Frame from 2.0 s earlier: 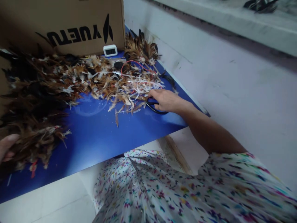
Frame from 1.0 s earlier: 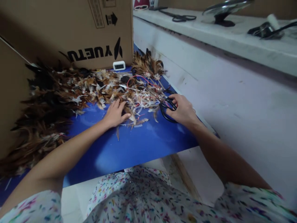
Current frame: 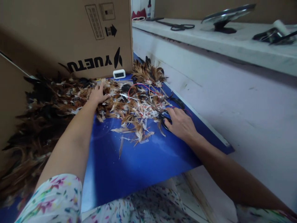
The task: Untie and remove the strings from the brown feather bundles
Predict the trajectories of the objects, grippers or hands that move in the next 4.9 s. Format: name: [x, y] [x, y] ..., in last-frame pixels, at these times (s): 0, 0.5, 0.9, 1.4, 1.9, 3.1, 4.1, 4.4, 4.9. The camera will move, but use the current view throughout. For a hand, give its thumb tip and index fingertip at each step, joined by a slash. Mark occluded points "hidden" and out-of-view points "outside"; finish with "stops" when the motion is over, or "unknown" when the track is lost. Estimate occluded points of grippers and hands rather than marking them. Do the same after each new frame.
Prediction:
clump of loose brown and white feathers: [107, 93] [104, 90] [101, 93] [111, 116] [110, 122] [100, 132] stops
left hand: [110, 95]/[101, 82] [103, 87]/[101, 84] [104, 97]/[99, 88] [98, 122]/[110, 105] [93, 117]/[99, 114] [120, 134]/[122, 127] [115, 130]/[118, 129] [120, 131]/[120, 128] [127, 138]/[125, 134]
right hand: [165, 118]/[166, 111] [165, 117]/[165, 113] [165, 117]/[165, 114] [163, 117]/[165, 112] [168, 120]/[163, 115] [134, 113]/[130, 111] [135, 127]/[133, 130] [129, 129]/[129, 131] [119, 126]/[127, 127]

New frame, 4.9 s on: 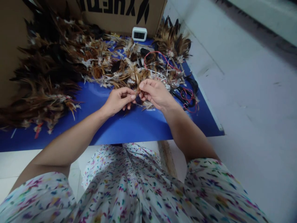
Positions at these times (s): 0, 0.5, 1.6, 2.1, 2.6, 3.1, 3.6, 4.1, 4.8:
small bunch of tan feathers: [137, 89] [137, 89] [135, 89] [135, 89] [135, 89] [133, 85] [135, 85] [134, 86] [126, 78]
left hand: [140, 96]/[136, 96] [138, 92]/[131, 96] [138, 93]/[133, 95] [138, 94]/[132, 95] [138, 95]/[131, 95] [137, 94]/[127, 92] [138, 94]/[134, 96] [136, 91]/[131, 94] [126, 81]/[122, 86]
right hand: [134, 84]/[141, 88] [137, 84]/[143, 83] [135, 88]/[139, 80] [135, 89]/[139, 79] [134, 90]/[139, 80] [130, 91]/[132, 90] [130, 89]/[134, 93] [133, 87]/[134, 91] [129, 108]/[130, 109]

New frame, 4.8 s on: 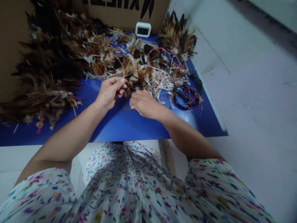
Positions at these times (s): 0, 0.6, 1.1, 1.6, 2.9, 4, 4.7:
small bunch of tan feathers: [129, 74] [128, 73] [129, 74] [134, 80] [137, 83] [135, 80] [130, 74]
left hand: [129, 78]/[124, 83] [128, 78]/[124, 82] [129, 79]/[125, 83] [132, 83]/[129, 86] [138, 88]/[132, 92] [134, 84]/[130, 89] [130, 79]/[125, 84]
right hand: [131, 106]/[131, 107] [133, 104]/[133, 104] [137, 94]/[137, 97] [141, 86]/[138, 86] [139, 86]/[137, 89] [139, 88]/[137, 87] [145, 92]/[144, 96]

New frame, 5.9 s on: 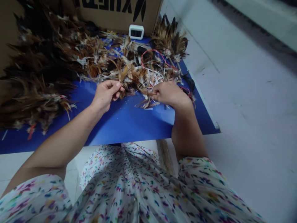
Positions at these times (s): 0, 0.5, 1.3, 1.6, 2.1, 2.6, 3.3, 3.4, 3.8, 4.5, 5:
small bunch of tan feathers: [124, 76] [129, 80] [133, 82] [134, 82] [134, 83] [135, 84] [135, 82] [134, 82] [134, 82] [137, 83] [142, 94]
left hand: [125, 82]/[120, 87] [130, 87]/[125, 91] [131, 91]/[127, 93] [131, 91]/[128, 93] [131, 92]/[129, 95] [132, 93]/[130, 96] [131, 90]/[126, 92] [130, 90]/[125, 92] [130, 90]/[125, 93] [133, 91]/[127, 93] [141, 98]/[135, 100]
right hand: [155, 95]/[154, 97] [145, 76]/[150, 78] [136, 86]/[134, 83] [137, 85]/[131, 84] [136, 86]/[130, 87] [134, 87]/[131, 88] [161, 89]/[153, 90] [160, 92]/[151, 91] [161, 79]/[159, 80] [163, 68]/[164, 75] [146, 90]/[149, 90]

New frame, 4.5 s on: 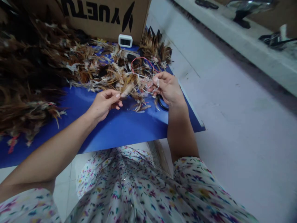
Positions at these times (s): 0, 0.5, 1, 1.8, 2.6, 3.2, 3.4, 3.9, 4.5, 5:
small bunch of tan feathers: [128, 88] [133, 99] [139, 110] [130, 95] [129, 92] [128, 89] [128, 89] [128, 90] stops
left hand: [125, 96]/[119, 98] [132, 102]/[127, 104] [136, 111]/[130, 111] [126, 97]/[120, 99] [126, 98]/[120, 99] [126, 97]/[119, 99] [125, 97]/[119, 99] [127, 96]/[121, 99] stops
right hand: [151, 74]/[153, 81] [137, 94]/[140, 95] [152, 75]/[153, 79] [153, 92]/[156, 93] [152, 83]/[156, 85] [136, 98]/[134, 96] [134, 100]/[132, 94] [129, 94]/[132, 91] [123, 95]/[128, 95] [124, 95]/[129, 94]

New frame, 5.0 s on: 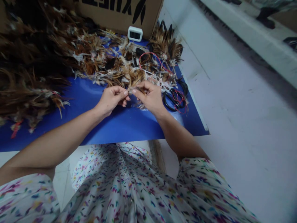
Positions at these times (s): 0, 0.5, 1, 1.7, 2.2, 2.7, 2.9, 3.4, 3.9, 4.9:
small bunch of tan feathers: [135, 87] [134, 86] [133, 87] [130, 82] [131, 83] [132, 83] [134, 87] [135, 90] [137, 95] [135, 85]
left hand: [134, 92]/[127, 96] [135, 91]/[128, 96] [135, 91]/[127, 95] [130, 86]/[124, 92] [132, 88]/[124, 93] [132, 89]/[124, 93] [133, 91]/[125, 94] [134, 94]/[127, 95] [136, 97]/[130, 100] [134, 91]/[127, 95]
right hand: [130, 90]/[135, 90] [130, 90]/[133, 91] [132, 89]/[134, 88] [147, 100]/[143, 101] [147, 82]/[152, 83] [141, 95]/[143, 94] [141, 99]/[143, 98] [142, 102]/[143, 101] [142, 98]/[144, 97] [132, 84]/[136, 82]

